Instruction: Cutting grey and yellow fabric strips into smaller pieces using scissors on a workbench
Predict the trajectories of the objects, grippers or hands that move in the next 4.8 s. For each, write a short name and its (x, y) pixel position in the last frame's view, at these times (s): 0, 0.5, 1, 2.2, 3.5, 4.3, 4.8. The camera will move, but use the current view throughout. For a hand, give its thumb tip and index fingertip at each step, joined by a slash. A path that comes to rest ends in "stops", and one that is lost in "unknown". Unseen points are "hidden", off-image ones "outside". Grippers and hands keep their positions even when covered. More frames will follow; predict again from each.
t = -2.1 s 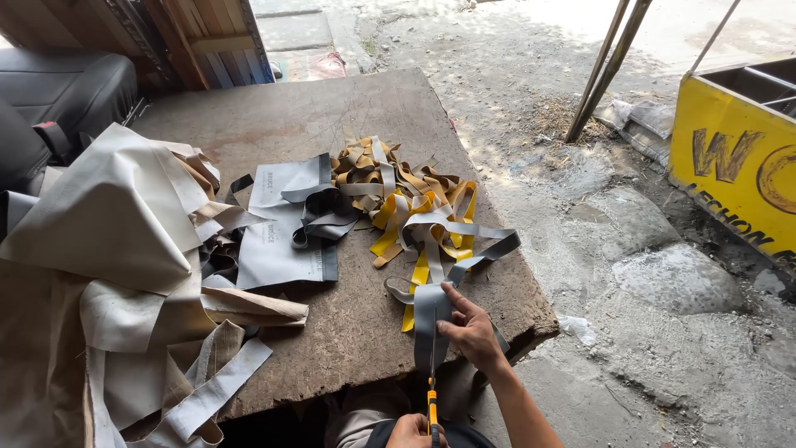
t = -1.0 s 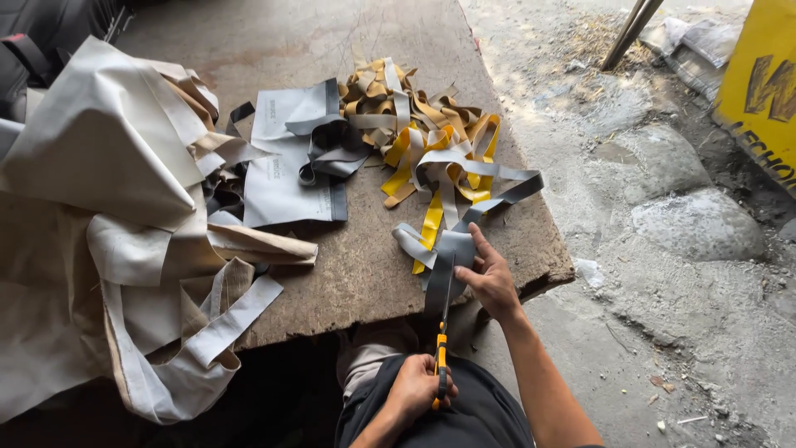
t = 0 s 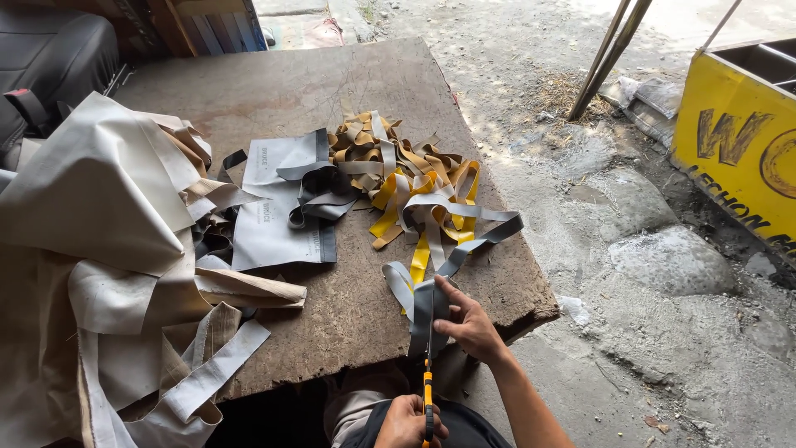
wide grey fabric strip: (429, 306) (430, 305) (429, 303) (430, 297) (444, 285) (434, 313) (439, 318)
right hand: (433, 327)/(436, 278) (436, 327)/(441, 278) (433, 324)/(436, 282) (441, 311)/(445, 275) (447, 306)/(454, 270) (438, 329)/(444, 277) (427, 320)/(446, 291)

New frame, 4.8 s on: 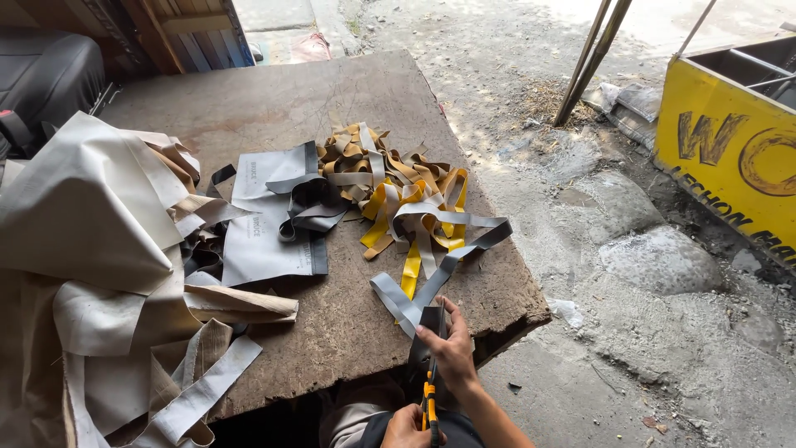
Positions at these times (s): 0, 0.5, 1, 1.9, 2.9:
orange and black scissors: (429, 386) (424, 387) (435, 393) (290, 311) (283, 311)
wide grey fabric strip: (430, 326) (424, 342) (470, 319) (505, 329) (500, 221)
left hand: (444, 440)/(432, 426) (438, 432)/(431, 419) (436, 436)/(426, 432) (285, 348)/(276, 337) (267, 345)/(263, 332)
right hand: (418, 328)/(436, 298) (407, 350)/(421, 324) (482, 295)/(473, 293) (491, 289)/(503, 290) (546, 227)/(553, 227)

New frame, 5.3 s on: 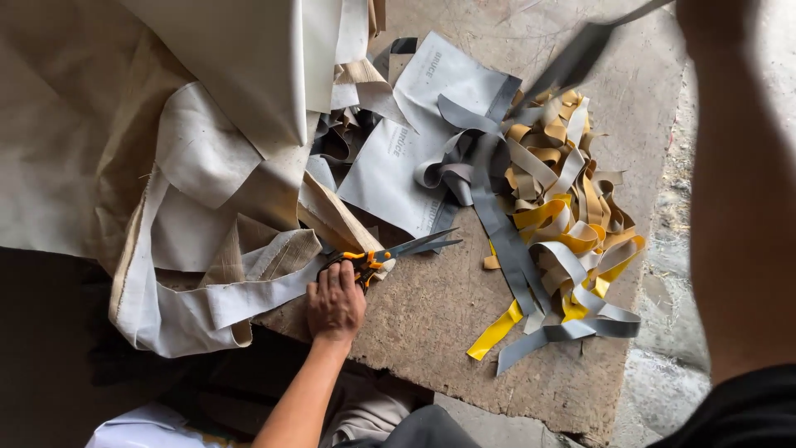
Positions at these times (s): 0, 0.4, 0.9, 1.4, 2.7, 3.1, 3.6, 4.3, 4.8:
orange and black scissors: (377, 258) (380, 255) (378, 253) (380, 256) (379, 252) (374, 253) (379, 252) (372, 248) (333, 279)
wide grey fabric strip: (578, 56) outside stops
narrow grey fabric strip: (591, 327) (591, 327) (591, 327) (557, 343) (619, 115) (512, 102) stops
dark grey leatherette sheet with pale printed backing: (417, 137) (417, 137) (417, 137) (417, 137) (417, 137) (397, 154) (524, 13) (478, 246) (466, 293)
left hand: (349, 278)/(346, 262) (351, 278)/(348, 261) (350, 277)/(346, 259) (350, 277)/(347, 261) (349, 274)/(346, 256) (352, 275)/(346, 255) (353, 278)/(347, 257) (342, 273)/(343, 251) (311, 306)/(306, 297)
right hand: (550, 36)/outside (553, 270)/(580, 247) (565, 287)/(591, 273) (571, 336)/(578, 318) (593, 154)/(668, 100) (362, 224)/(382, 180) outside (520, 350)/(512, 350) (480, 405)/(467, 410)

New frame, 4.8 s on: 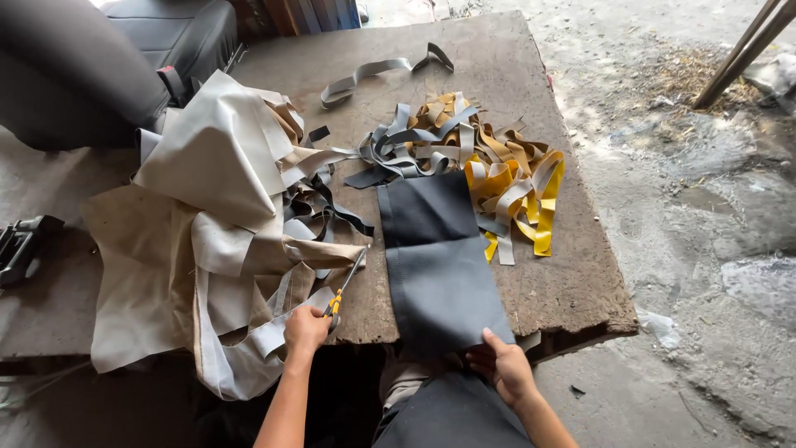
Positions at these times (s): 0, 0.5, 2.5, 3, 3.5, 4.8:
orange and black scissors: (338, 296) (353, 277) (353, 277) (353, 277) (353, 278) (412, 384)
dark grey leatherette sheet with pale printed backing: (438, 259) (439, 270) (445, 289) (443, 290) (444, 291) (440, 247)
left hand: (329, 320)/(325, 317) (438, 344)/(450, 384) unknown
right hand: (485, 331)/(477, 341) (474, 342)/(463, 344) (484, 311)/(488, 332) (474, 357)/(495, 325) (463, 365)/(462, 331) (445, 294)/(452, 255)

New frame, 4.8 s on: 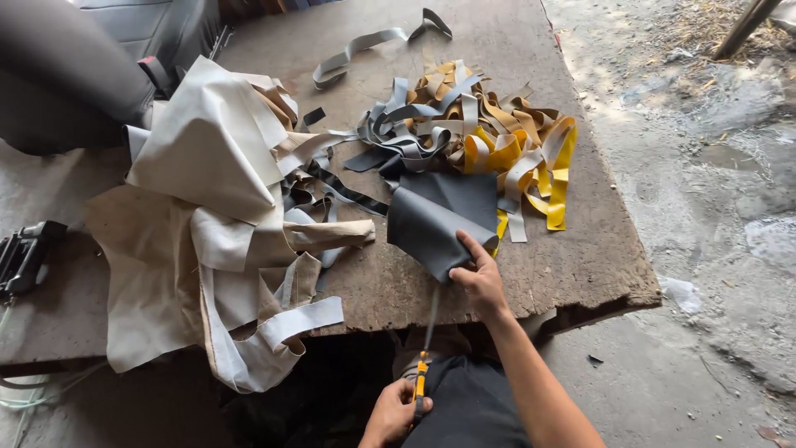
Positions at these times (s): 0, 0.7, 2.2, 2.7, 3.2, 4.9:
orange and black scissors: (423, 363) (443, 340) hidden (318, 407) (324, 408) hidden
dark grey leatherette sheet with pale printed backing: (443, 224) (440, 235) hidden hidden (473, 217) (463, 232)
left hand: (429, 400)/(418, 397) (446, 385)/(439, 377) unknown
right hand: (451, 272)/(456, 231) (468, 295)/(465, 249) unknown

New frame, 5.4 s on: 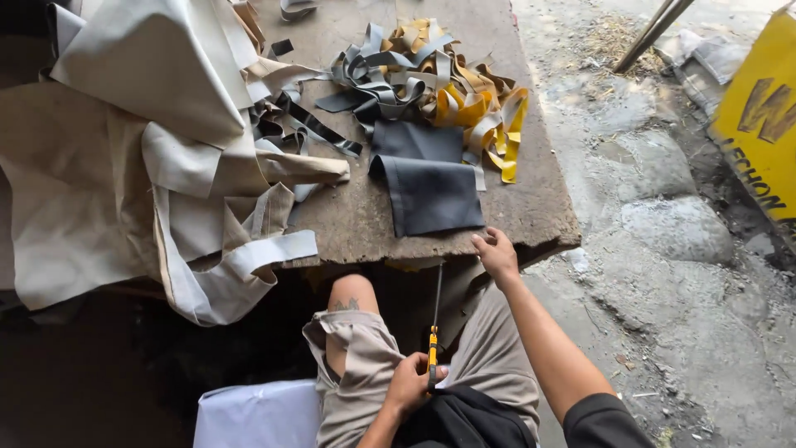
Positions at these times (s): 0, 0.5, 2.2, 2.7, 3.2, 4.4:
orange and black scissors: (433, 336) (409, 316) hidden hidden (432, 333) (450, 340)
dark grey leatherette sheet with pale printed backing: (425, 180) (424, 187) (417, 211) (420, 201) (417, 205) (421, 216)
left hand: (446, 369)/(438, 366) (421, 337)/(420, 345) unknown
right hand: (475, 236)/(488, 229) (469, 217)/(479, 222) (454, 282)/(446, 253) (447, 274)/(449, 237) (446, 284)/(443, 243) (459, 293)/(459, 256)

